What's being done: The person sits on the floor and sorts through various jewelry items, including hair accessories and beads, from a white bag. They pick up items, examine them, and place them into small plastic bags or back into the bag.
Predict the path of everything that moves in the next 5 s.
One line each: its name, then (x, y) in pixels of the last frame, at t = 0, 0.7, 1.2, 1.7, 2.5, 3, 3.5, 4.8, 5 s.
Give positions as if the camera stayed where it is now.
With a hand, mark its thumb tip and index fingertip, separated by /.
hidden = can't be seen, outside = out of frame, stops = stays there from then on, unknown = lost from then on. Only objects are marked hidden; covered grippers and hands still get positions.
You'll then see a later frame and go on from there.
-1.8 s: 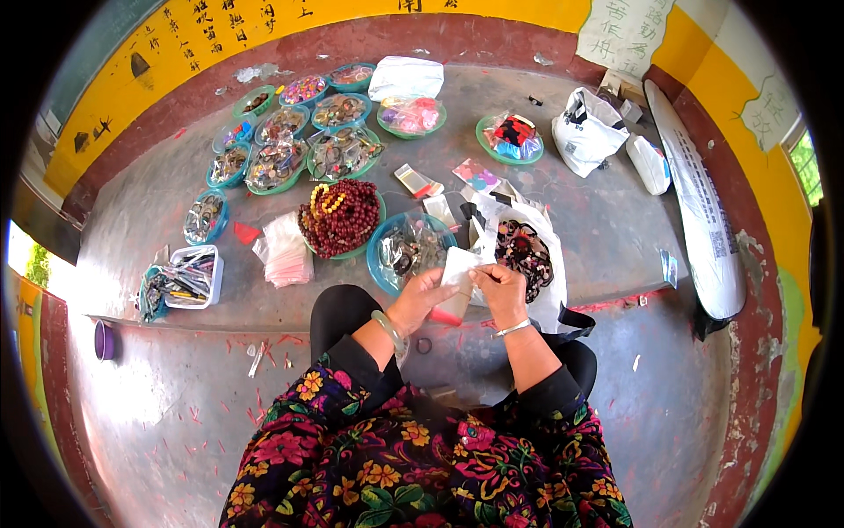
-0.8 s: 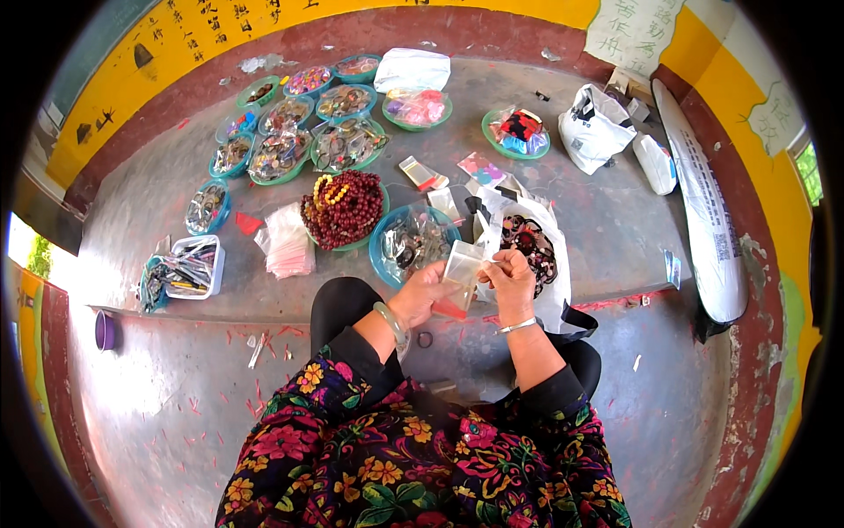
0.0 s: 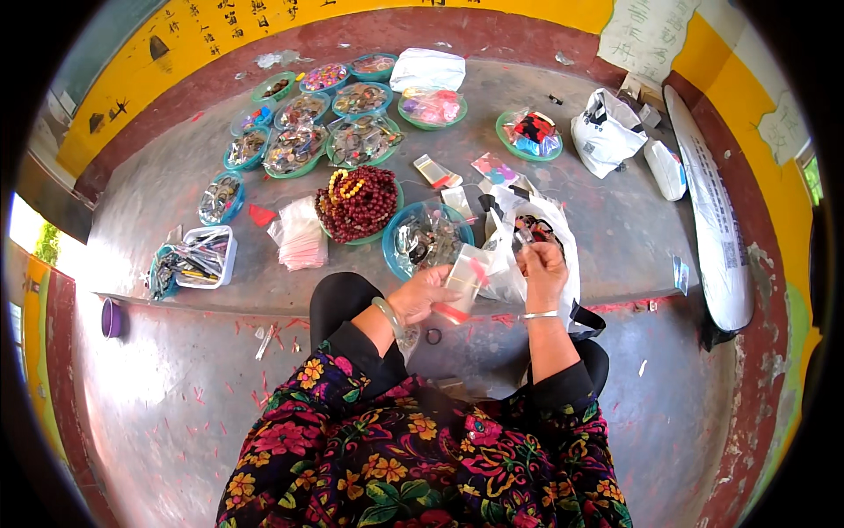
stack of small plastic bags with red strip: (463, 282) (415, 251) stops
small clear plastic bag: (524, 242) (520, 251) (513, 264) (464, 294) (464, 296) (465, 295) (466, 297) (456, 309) (457, 316)
left hand: (462, 295)/(473, 276) (407, 257)/(410, 249) (426, 254)/(418, 238) (455, 275)/(464, 270) (459, 305)/(465, 311) (456, 302)/(462, 301) (456, 302)/(461, 302) (450, 305)/(453, 306) (455, 314)/(456, 313)
right hand: (526, 248)/(529, 248) (522, 253)/(525, 254) (523, 262)/(524, 261) (481, 287)/(483, 287) (473, 305)/(471, 299) (473, 305)/(474, 302) (470, 307)/(472, 305) (476, 310)/(478, 289) (477, 318)/(475, 313)

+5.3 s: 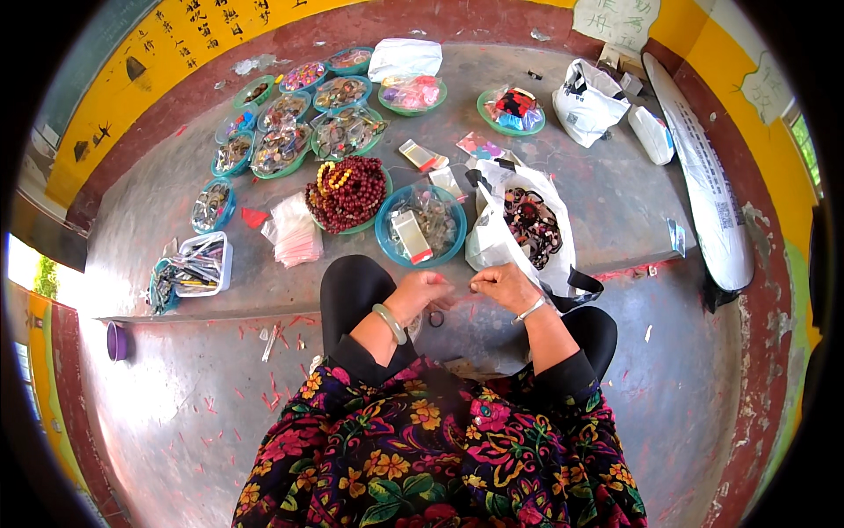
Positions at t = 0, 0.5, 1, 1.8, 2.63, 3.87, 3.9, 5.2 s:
dark hair tie with bead: hidden hidden hidden hidden hidden (529, 209) (529, 208) (480, 283)
left hand: (452, 287)/(451, 290) (455, 303)/(446, 300) (454, 304)/(448, 301) (455, 292)/(464, 273) (453, 293)/(454, 291) (465, 300)/(463, 296) stops
right hand: (475, 286)/(473, 280) (465, 304)/(463, 298) (467, 315)/(467, 316) (472, 286)/(476, 287) (490, 263)/(483, 259) (531, 207)/(531, 210) (532, 204)/(531, 207) (481, 284)/(484, 281)

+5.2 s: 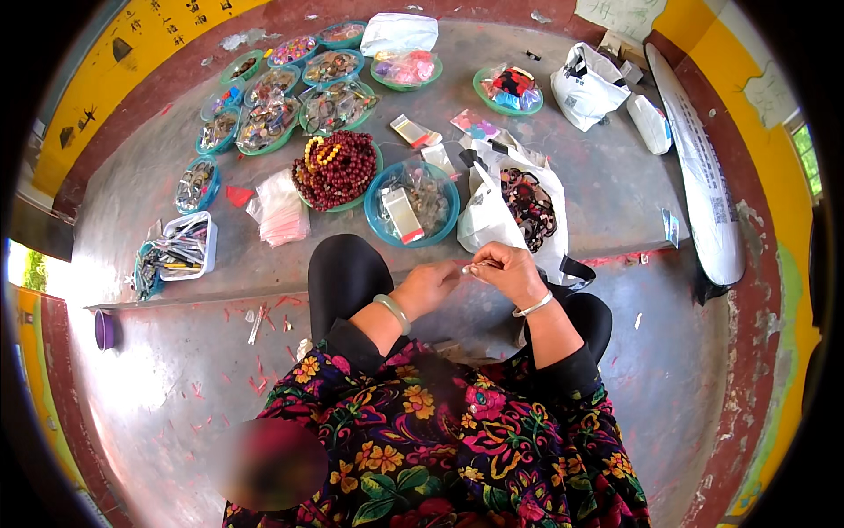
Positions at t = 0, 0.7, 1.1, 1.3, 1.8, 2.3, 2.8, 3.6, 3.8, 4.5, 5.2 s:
dark hair tie with bead: (475, 267) (474, 270) (475, 270) (478, 269) (478, 266) (477, 267) (471, 270) (470, 274) (468, 277) (462, 277) (459, 276)
left hand: (454, 282)/(456, 275) (457, 286)/(464, 276) (456, 288)/(465, 277) (461, 288)/(467, 278) (459, 287)/(467, 280) (458, 283)/(465, 271) (460, 283)/(461, 256) (465, 290)/(469, 274) stops
right hand: (476, 267)/(479, 264) (474, 273)/(472, 266) (475, 271)/(474, 263) (477, 271)/(473, 260) (477, 270)/(475, 262) (472, 275)/(473, 269) (471, 277)/(473, 273) (469, 284)/(477, 277) (469, 283)/(473, 276) (479, 270)/(472, 268) (478, 269)/(467, 269)

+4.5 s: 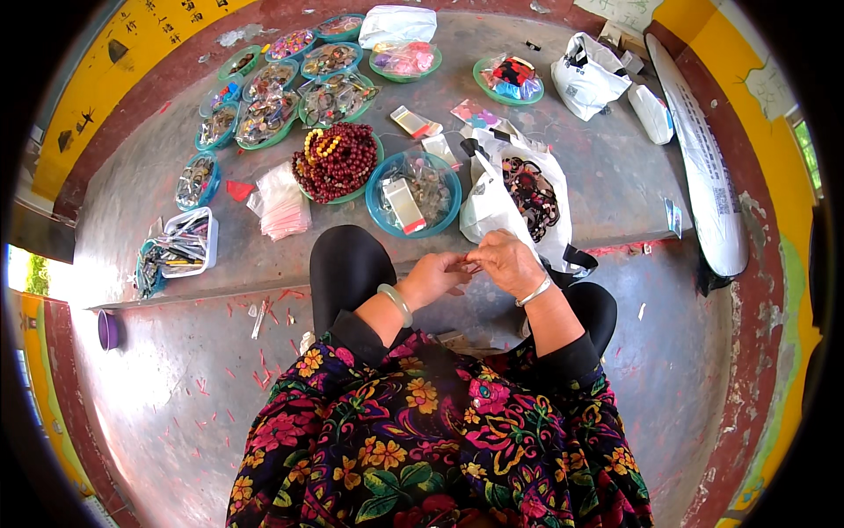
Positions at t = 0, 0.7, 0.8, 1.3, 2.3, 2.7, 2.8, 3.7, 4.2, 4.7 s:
left hand: (466, 275)/(473, 261) (465, 273)/(474, 263) (466, 274)/(475, 263) (465, 274)/(473, 261) (457, 250)/(468, 247) (454, 249)/(465, 254) (455, 250)/(465, 255) (460, 254)/(471, 261) (461, 254)/(473, 262) (452, 242)/(467, 247)
right hand: (482, 259)/(475, 258) (482, 258)/(470, 258) (482, 261)/(471, 260) (478, 265)/(466, 258) (475, 258)/(470, 253) (475, 270)/(471, 266) (475, 269)/(472, 266) (475, 281)/(468, 276) (477, 281)/(473, 278) (478, 250)/(479, 243)

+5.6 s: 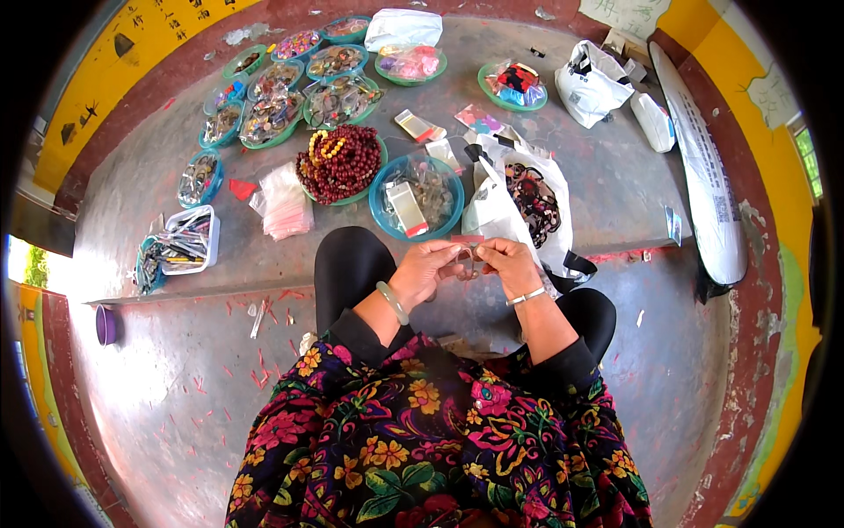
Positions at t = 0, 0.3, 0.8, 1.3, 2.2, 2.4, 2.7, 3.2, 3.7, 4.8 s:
left hand: (453, 248)/(463, 248) (453, 248)/(462, 244) (454, 249)/(460, 250) (452, 249)/(460, 247) (460, 262)/(469, 260) (461, 268)/(468, 266) stops
right hand: (480, 249)/(476, 251) (475, 253)/(472, 254) (478, 250)/(476, 250) (481, 247)/(477, 246) (471, 258)/(471, 259) (470, 263)/(475, 267) stops

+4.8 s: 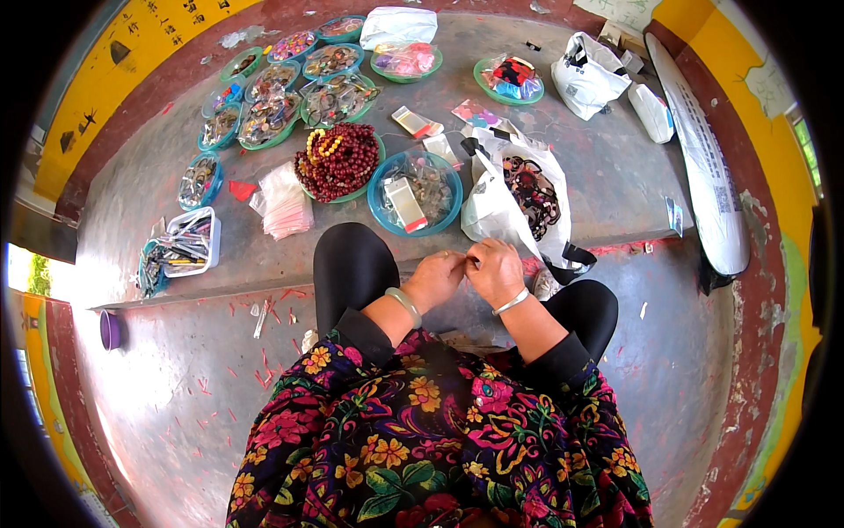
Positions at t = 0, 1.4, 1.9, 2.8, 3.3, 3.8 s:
left hand: (462, 267)/(470, 258) (455, 253)/(466, 259) (454, 255)/(464, 261) (452, 253)/(464, 261) (451, 250)/(464, 257) (465, 262)/(474, 263)
right hand: (474, 259)/(475, 259) (615, 359)/(617, 355) (614, 379)/(626, 376) (634, 311)/(634, 313) (496, 275)/(498, 262) (484, 266)/(483, 264)

